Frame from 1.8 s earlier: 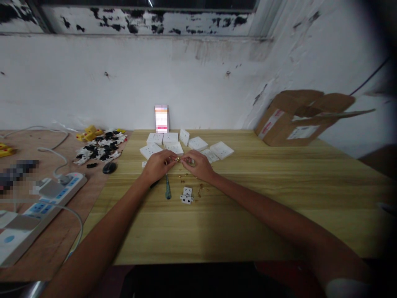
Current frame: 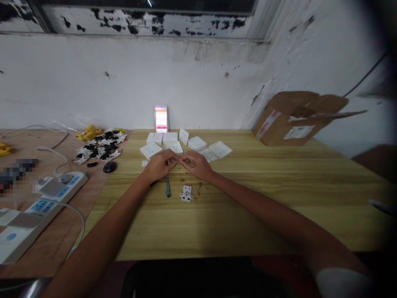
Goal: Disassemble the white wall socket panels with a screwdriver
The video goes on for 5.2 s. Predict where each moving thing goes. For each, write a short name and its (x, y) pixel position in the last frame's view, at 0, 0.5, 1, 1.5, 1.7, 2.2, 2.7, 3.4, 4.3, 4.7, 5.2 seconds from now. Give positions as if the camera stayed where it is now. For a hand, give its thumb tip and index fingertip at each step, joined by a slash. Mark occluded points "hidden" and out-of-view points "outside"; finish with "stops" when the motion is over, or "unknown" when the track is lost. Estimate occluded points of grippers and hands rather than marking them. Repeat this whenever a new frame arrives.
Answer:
right hand: (181, 162)/(180, 162) (182, 161)/(181, 162) (182, 161)/(182, 161) (183, 160)/(180, 158) (183, 160)/(181, 159) (182, 160)/(181, 159) (182, 161)/(181, 160) (184, 157)/(181, 157) (181, 163)/(179, 150) (180, 163)/(180, 153) (187, 157)/(181, 153)

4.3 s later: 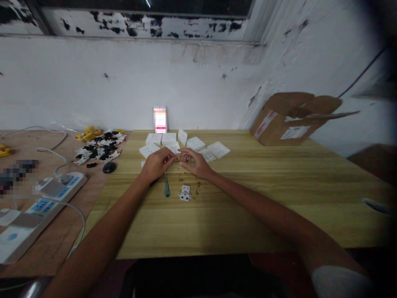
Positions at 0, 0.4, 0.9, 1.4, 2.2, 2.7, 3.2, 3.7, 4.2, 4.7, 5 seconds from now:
white socket inner module: (185, 193) (185, 193) (185, 193) (185, 193) (186, 192) (181, 177) (175, 166) (174, 162) (171, 158) (173, 157) (179, 161)
white wall socket panel: (208, 155) (208, 155) (208, 155) (206, 155) (203, 155) (197, 157) (189, 164) (187, 169) (182, 173) (181, 176) (181, 176)
left hand: (175, 158)/(174, 158) (173, 158)/(173, 158) (172, 165)/(174, 165) (171, 160)/(170, 162) (187, 202)/(195, 182) (182, 185)/(184, 175) (177, 173)/(174, 165) (175, 168)/(174, 160) (174, 162)/(169, 156) (174, 162)/(171, 154) (182, 166)/(180, 157)
right hand: (180, 163)/(178, 150) (179, 163)/(178, 153) (186, 157)/(180, 153) (188, 161)/(183, 157) (205, 162)/(194, 153) (197, 165)/(190, 155) (189, 172)/(182, 160) (187, 177)/(181, 166) (183, 183)/(176, 169) (184, 166)/(180, 163) (180, 160)/(177, 155)

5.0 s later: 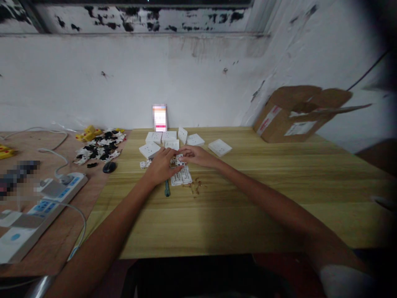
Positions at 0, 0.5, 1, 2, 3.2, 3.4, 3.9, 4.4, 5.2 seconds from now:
white socket inner module: (179, 161) (193, 157) stops
left hand: (182, 166)/(180, 156) (172, 158)/(172, 157) (166, 161)/(170, 162) (168, 167)/(171, 168) (168, 154)/(170, 157) (170, 155)/(170, 158) (173, 162)/(177, 159) (168, 160)/(168, 159) (169, 158)/(170, 158)
right hand: (180, 160)/(177, 154) (190, 156)/(189, 153) (186, 155)/(185, 155) (178, 172)/(177, 169) (178, 172)/(177, 169) (179, 172)/(177, 169) (181, 173)/(178, 169) (180, 172)/(178, 169) (196, 177)/(191, 177)

